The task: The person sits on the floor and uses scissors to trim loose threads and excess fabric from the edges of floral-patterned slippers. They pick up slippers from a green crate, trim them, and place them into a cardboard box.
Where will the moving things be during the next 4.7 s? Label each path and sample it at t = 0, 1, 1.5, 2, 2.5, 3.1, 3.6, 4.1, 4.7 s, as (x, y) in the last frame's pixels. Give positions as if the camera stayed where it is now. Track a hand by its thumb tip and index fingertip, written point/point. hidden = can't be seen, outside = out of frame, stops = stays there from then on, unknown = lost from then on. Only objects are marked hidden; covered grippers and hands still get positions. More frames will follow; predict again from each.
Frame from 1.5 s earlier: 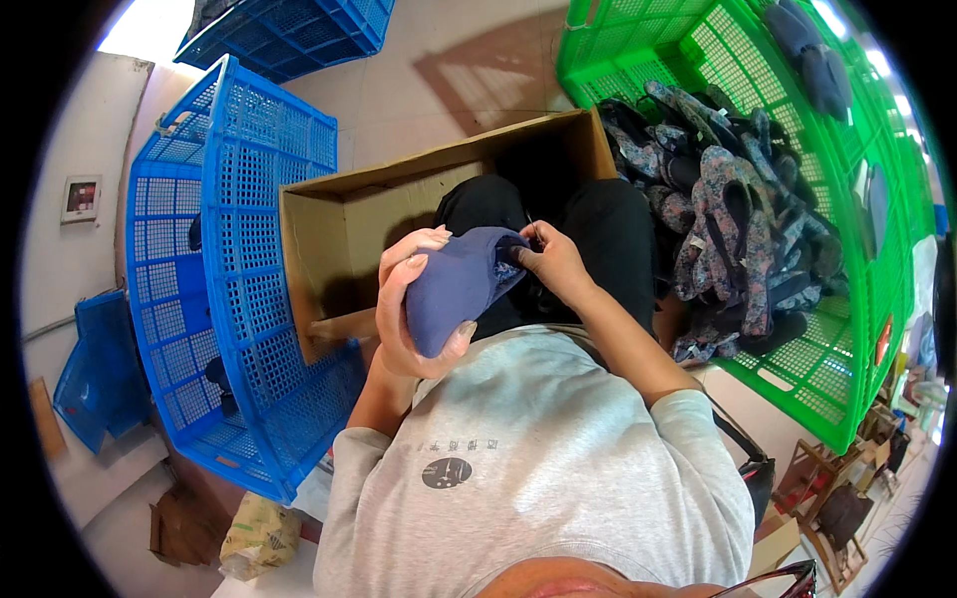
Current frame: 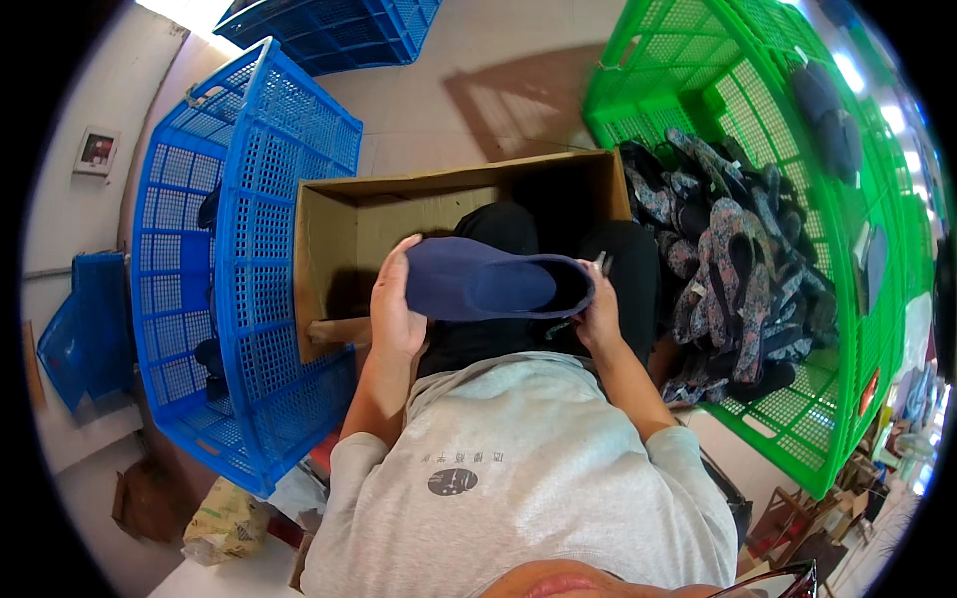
navy blue slipper: (498, 280) (160, 194) hidden hidden hidden hidden hidden hidden hidden
floral slipper with navy lining: (752, 311) (752, 311) (752, 311) (752, 311) (749, 307) (600, 248) (500, 312) stops
small thread scissors: (601, 268) (618, 261) (674, 281) (751, 350) hidden hidden hidden (581, 302) (590, 279)
left hand: (402, 255)/(418, 239) (215, 243)/(222, 201) (483, 296)/(491, 280) (503, 292)/(509, 277) (502, 280)/(504, 268) (459, 246)/(457, 226) (520, 292)/(527, 268) (522, 280)/(527, 266) (525, 289)/(536, 272)
right hand: (597, 260)/(574, 267) (611, 244)/(600, 247) (665, 272)/(654, 263) (749, 332)/(756, 333) (734, 333)/(737, 338) (607, 284)/(613, 280) (491, 354)/(493, 344) (553, 306)/(547, 304) (567, 274)/(568, 282)

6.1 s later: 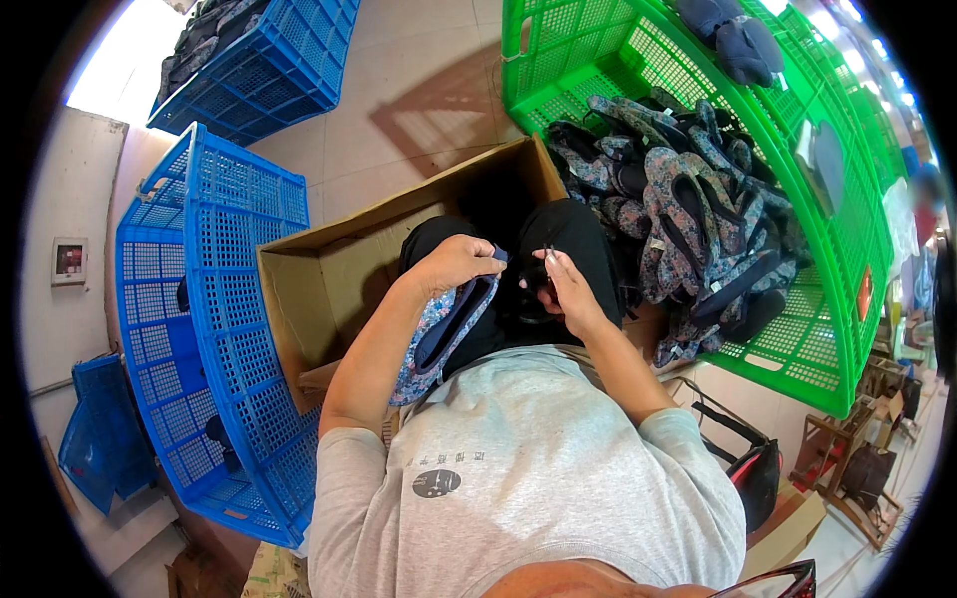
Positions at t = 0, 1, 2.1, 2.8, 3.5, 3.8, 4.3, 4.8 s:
small thread scissors: (547, 265) (513, 287) (514, 285) (514, 283) (504, 274) (505, 284) (516, 295) (517, 295)
left hand: (500, 269)/(495, 275) (506, 260)/(502, 267) (511, 264)/(505, 268) (511, 264)/(504, 267) (474, 218)/(479, 220) (457, 274)/(456, 270) (480, 297)/(472, 294) (489, 299)/(481, 296)
right hand: (549, 255)/(535, 257) (511, 286)/(510, 293) (507, 286)/(512, 293) (508, 283)/(513, 290) (509, 274)/(499, 269) (504, 283)/(494, 272) (513, 292)/(505, 290) (513, 297)/(513, 290)

